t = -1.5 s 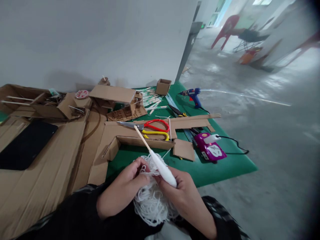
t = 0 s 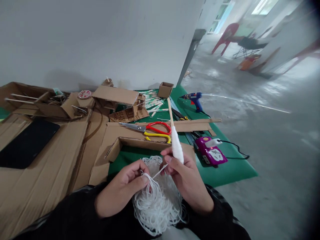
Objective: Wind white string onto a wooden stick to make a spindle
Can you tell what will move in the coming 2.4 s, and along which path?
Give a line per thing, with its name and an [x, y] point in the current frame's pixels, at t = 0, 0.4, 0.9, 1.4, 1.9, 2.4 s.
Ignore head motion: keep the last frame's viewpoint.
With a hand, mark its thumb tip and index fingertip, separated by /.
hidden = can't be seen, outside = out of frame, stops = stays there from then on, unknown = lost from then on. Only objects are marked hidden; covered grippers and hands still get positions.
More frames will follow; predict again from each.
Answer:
wooden stick wound with white string: [175, 140] [167, 140] [178, 147] [178, 161] [180, 159] [164, 163]
loose bundle of white string: [155, 200] [156, 203] [155, 203] [155, 205] [155, 208] [156, 201]
left hand: [152, 173]/[147, 179] [154, 181]/[153, 181] [154, 176]/[153, 180] [150, 170]/[139, 179] [153, 173]/[149, 193] [141, 173]/[140, 182]
right hand: [165, 155]/[162, 153] [159, 156]/[156, 157] [172, 152]/[158, 163] [153, 180]/[153, 173] [154, 171]/[151, 172] [151, 174]/[151, 168]

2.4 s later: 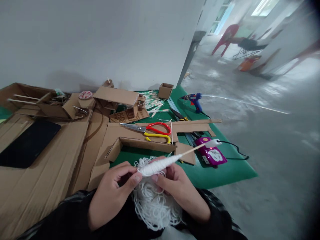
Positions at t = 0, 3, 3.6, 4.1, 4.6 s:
wooden stick wound with white string: [164, 163] [91, 201] [97, 161] [104, 133] [103, 117]
loose bundle of white string: [155, 200] [143, 174] stops
left hand: [141, 173]/[140, 181] [129, 159]/[141, 165] [101, 117]/[104, 124] [74, 84]/[89, 91] [118, 119]/[128, 126]
right hand: [151, 173]/[151, 168] [156, 184]/[153, 163] [189, 132]/[187, 143] [123, 149]/[124, 156] [126, 139]/[130, 143]

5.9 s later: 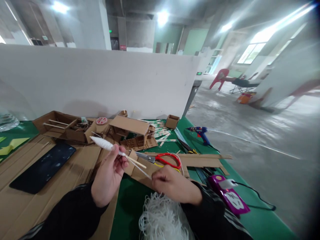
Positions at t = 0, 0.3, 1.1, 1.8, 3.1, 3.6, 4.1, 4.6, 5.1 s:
wooden stick wound with white string: [113, 149] [116, 149] [117, 151] [139, 146] [133, 156] [130, 159] stops
left hand: [121, 146]/[122, 149] [126, 149]/[131, 155] [122, 146]/[125, 160] [136, 160]/[141, 171] [136, 162]/[136, 154] unknown
right hand: [154, 181]/[164, 190] [170, 164]/[158, 172] [158, 169]/[152, 177] [152, 162]/[153, 166] [152, 169]/[151, 172] stops

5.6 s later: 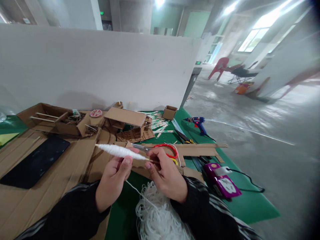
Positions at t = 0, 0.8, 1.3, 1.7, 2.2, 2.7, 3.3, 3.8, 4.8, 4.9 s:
wooden stick wound with white string: [123, 153] [120, 156] [120, 157] [119, 159] [118, 160] [116, 160] [116, 162] [120, 156] stops
left hand: [130, 155]/[136, 152] [134, 159]/[140, 156] [136, 160]/[142, 158] [136, 161]/[143, 160] [138, 161]/[143, 160] [137, 162]/[143, 160] [139, 162]/[144, 160] [137, 159]/[140, 158] stops
right hand: [148, 161]/[148, 161] [147, 164]/[146, 165] [148, 164]/[148, 163] [147, 165]/[147, 164] [148, 163]/[148, 169] [147, 165]/[147, 168] [148, 164]/[148, 168] [147, 164]/[149, 167] [149, 162]/[148, 166] [148, 164]/[148, 164]

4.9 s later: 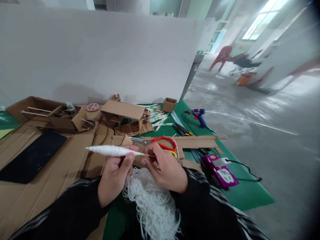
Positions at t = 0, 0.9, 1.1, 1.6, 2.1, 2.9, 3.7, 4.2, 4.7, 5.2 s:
wooden stick wound with white string: [117, 151] [122, 151] [122, 150] [124, 150] [124, 150] [126, 148] [129, 150] [141, 149] [146, 149] [145, 149]
loose bundle of white string: [151, 201] [148, 199] [147, 198] [146, 198] [146, 196] [145, 196] [143, 197] [147, 199] [144, 201] [142, 194]
left hand: [134, 151]/[137, 149] [135, 152]/[136, 148] [133, 150]/[134, 147] [131, 151]/[134, 147] [132, 151]/[133, 146] [131, 150]/[132, 143] [135, 151]/[134, 146] [137, 172]/[138, 161] [136, 179]/[138, 181] [130, 179]/[129, 189]
right hand: [146, 157]/[146, 157] [148, 156]/[148, 158] [147, 156]/[147, 156] [148, 157]/[147, 155] [151, 155]/[149, 157] [151, 153]/[151, 156] [142, 163]/[145, 143] [145, 157]/[145, 154] [146, 159]/[149, 156] [143, 155]/[144, 154]

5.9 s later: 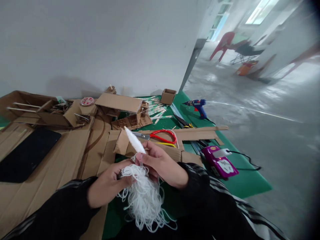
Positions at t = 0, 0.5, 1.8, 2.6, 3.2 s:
loose bundle of white string: [142, 193] [141, 200] [139, 185] [138, 187] [136, 187]
left hand: [138, 176]/[141, 177] [128, 180]/[131, 172] [127, 161]/[126, 163] [123, 158]/[128, 159] [123, 162]/[128, 164]
right hand: [136, 152]/[140, 152] [133, 159]/[139, 154] [139, 169]/[133, 156] [141, 170]/[132, 153] [136, 170]/[130, 156]

